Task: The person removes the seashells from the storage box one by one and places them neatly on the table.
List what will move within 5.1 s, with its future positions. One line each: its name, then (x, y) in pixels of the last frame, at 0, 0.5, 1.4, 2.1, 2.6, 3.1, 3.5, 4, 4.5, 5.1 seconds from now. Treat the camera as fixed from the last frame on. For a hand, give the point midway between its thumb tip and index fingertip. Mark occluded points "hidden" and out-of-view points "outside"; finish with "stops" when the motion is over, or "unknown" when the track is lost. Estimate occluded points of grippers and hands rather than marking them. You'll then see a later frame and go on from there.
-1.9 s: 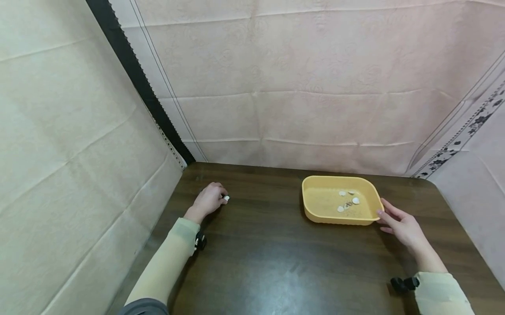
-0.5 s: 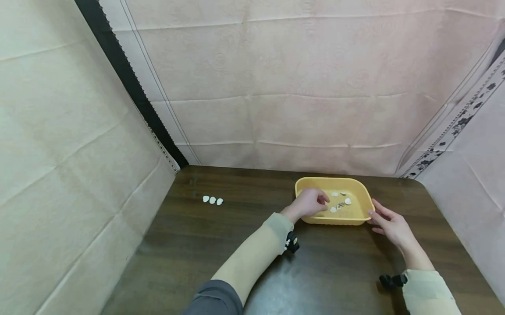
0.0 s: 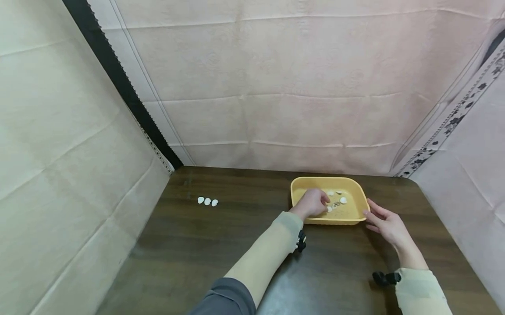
small white seashell: (329, 209) (329, 209) (329, 209) (329, 209) (329, 209) (328, 208) (328, 207) (325, 206) (312, 191) (262, 190)
left hand: (327, 207) (328, 209) (328, 211) (327, 211) (327, 210) (325, 209) (325, 208) (323, 206) (312, 192) (262, 190)

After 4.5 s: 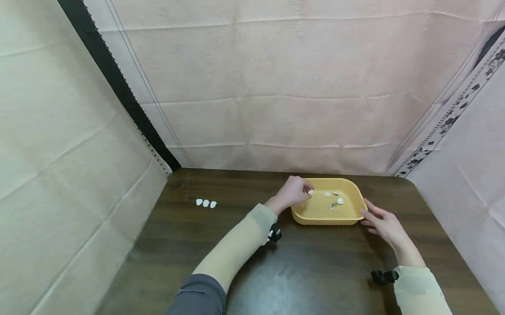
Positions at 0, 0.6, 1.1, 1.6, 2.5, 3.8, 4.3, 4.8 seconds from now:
small white seashell: (311, 192) (261, 191) (237, 205) (229, 210) (230, 209) (226, 207) (223, 204) (222, 205)
left hand: (311, 192) (261, 191) (238, 205) (230, 211) (229, 209) (225, 207) (223, 204) (220, 206)

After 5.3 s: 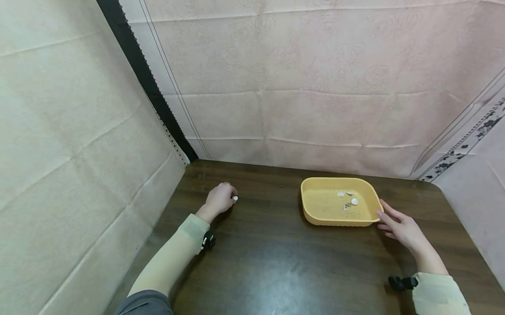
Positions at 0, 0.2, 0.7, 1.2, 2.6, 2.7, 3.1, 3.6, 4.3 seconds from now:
left hand: (234, 198) (237, 196) (275, 193) (325, 201) (341, 196) (341, 197) (341, 200) stops

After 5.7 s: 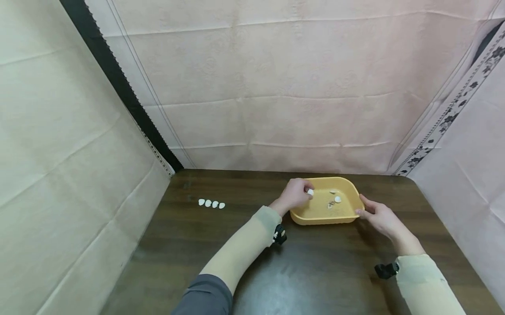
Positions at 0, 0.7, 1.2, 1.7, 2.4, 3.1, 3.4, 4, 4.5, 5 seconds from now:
small white seashell: (311, 192) (283, 191) (257, 194) (244, 201) (233, 201) (228, 197) (228, 197) (229, 203) stops
left hand: (311, 192) (284, 192) (258, 195) (245, 202) (234, 200) (228, 197) (228, 198) (230, 203) stops

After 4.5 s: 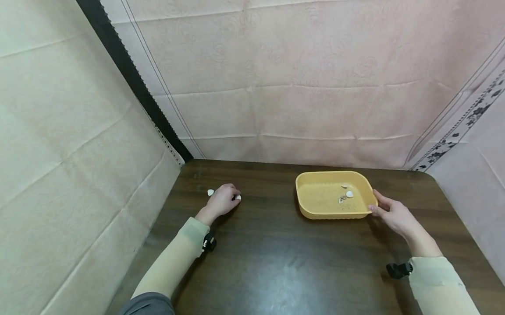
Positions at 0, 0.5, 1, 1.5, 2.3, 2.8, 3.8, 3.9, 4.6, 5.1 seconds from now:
left hand: (239, 197) (238, 197) (247, 193) (301, 192) (344, 197) (348, 194) (352, 197) stops

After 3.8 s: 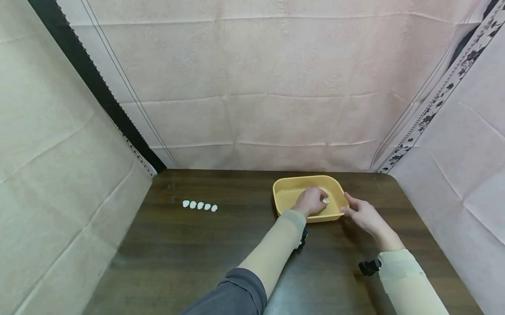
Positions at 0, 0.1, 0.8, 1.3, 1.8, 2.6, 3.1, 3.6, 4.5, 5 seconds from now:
small white seashell: (325, 200) (325, 201) (325, 203) (326, 202) (321, 190) (300, 186) (286, 186) (271, 192) (250, 195) (236, 194)
left hand: (326, 200) (327, 200) (327, 203) (326, 203) (323, 193) (301, 186) (288, 188) (276, 193) (253, 195) (238, 195)

